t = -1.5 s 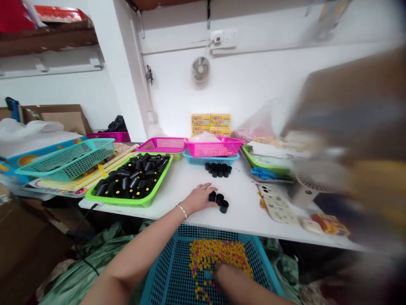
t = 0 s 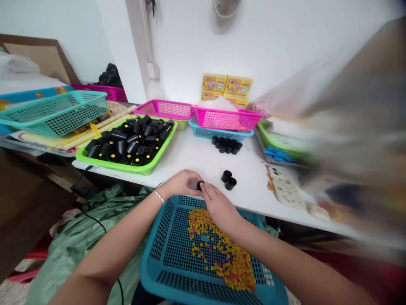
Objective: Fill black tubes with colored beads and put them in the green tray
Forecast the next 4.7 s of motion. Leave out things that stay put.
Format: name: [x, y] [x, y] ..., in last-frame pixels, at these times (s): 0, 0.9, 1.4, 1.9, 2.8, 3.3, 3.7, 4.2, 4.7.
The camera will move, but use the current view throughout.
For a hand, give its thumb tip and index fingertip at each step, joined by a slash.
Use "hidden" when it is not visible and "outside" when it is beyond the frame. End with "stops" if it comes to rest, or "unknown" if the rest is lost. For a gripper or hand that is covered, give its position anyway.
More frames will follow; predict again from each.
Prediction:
black tube: [226, 176] [226, 176] [226, 176] [226, 176] [226, 176] [222, 173] [204, 186] stops
left hand: [203, 194]/[203, 186] [204, 195]/[203, 186] [203, 195]/[203, 187] [204, 196]/[203, 187] [173, 110]/[178, 105] [226, 180]/[230, 174] [204, 194]/[212, 173] [202, 194]/[213, 173] [200, 197]/[206, 162]
right hand: [212, 197]/[197, 184] [213, 194]/[199, 184] [214, 189]/[199, 182] [214, 193]/[197, 184] unknown

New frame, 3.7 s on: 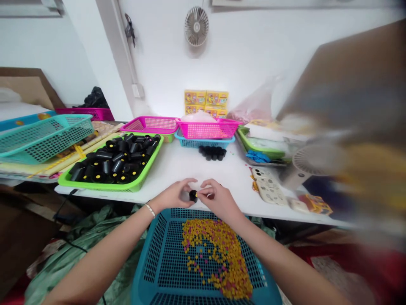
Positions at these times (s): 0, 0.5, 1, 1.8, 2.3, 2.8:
black tube: [217, 189] [217, 189] [217, 189] [217, 189] [217, 189] [195, 190]
left hand: [192, 204]/[198, 182] [190, 204]/[198, 181] [188, 207]/[192, 172] [121, 130]/[121, 118] [216, 190]/[221, 174] [200, 196]/[204, 187]
right hand: [200, 195]/[201, 189] [193, 193]/[192, 186] [193, 194]/[188, 191] unknown

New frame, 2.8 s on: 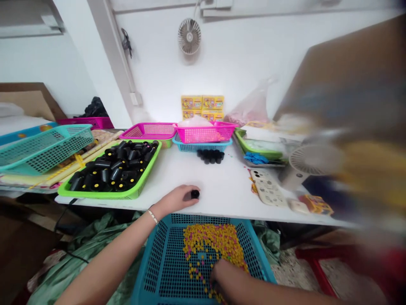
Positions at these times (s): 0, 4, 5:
bunch of black tubes: [211, 156] [208, 156] [207, 163]
left hand: [198, 201]/[202, 191] [210, 165]/[201, 146] [198, 146]/[207, 151]

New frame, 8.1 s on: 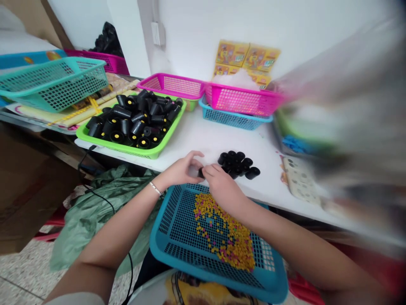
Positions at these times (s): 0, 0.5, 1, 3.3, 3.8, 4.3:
black tube: [224, 174] [224, 174] [224, 174] [224, 174] [214, 171] [208, 172]
left hand: [201, 181]/[205, 158] [202, 181]/[205, 159] [202, 181]/[207, 163] [214, 152]/[217, 139] [217, 179]/[216, 170] [209, 181]/[209, 172]
right hand: [212, 179]/[199, 180] [216, 181]/[200, 173] [214, 182]/[201, 171] [221, 246]/[210, 227] [224, 247]/[218, 249] [215, 170]/[209, 171]

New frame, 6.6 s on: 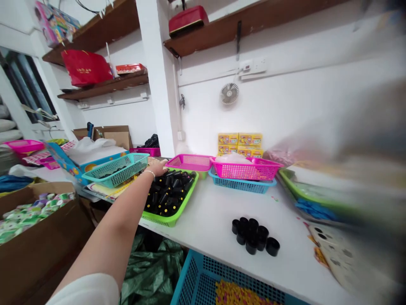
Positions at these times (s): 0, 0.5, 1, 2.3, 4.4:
black tube: [236, 226] [236, 226] [229, 227] [218, 251] hidden
left hand: [168, 168]/[169, 160] [212, 191]/[217, 184] [234, 239]/[235, 226] [219, 261]/[218, 253] [248, 251]/[245, 238]

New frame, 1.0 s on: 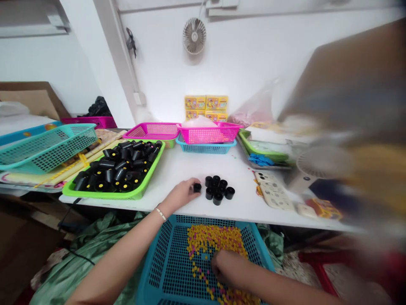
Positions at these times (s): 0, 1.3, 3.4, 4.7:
black tube: [196, 187] [186, 209] hidden hidden
black tube: [209, 193] hidden [205, 193] [187, 204]
left hand: [200, 196]/[201, 185] [187, 216]/[186, 210] [211, 202]/[209, 193] [193, 214]/[196, 202]
right hand: [224, 277]/[217, 281] [189, 202]/[187, 201] unknown

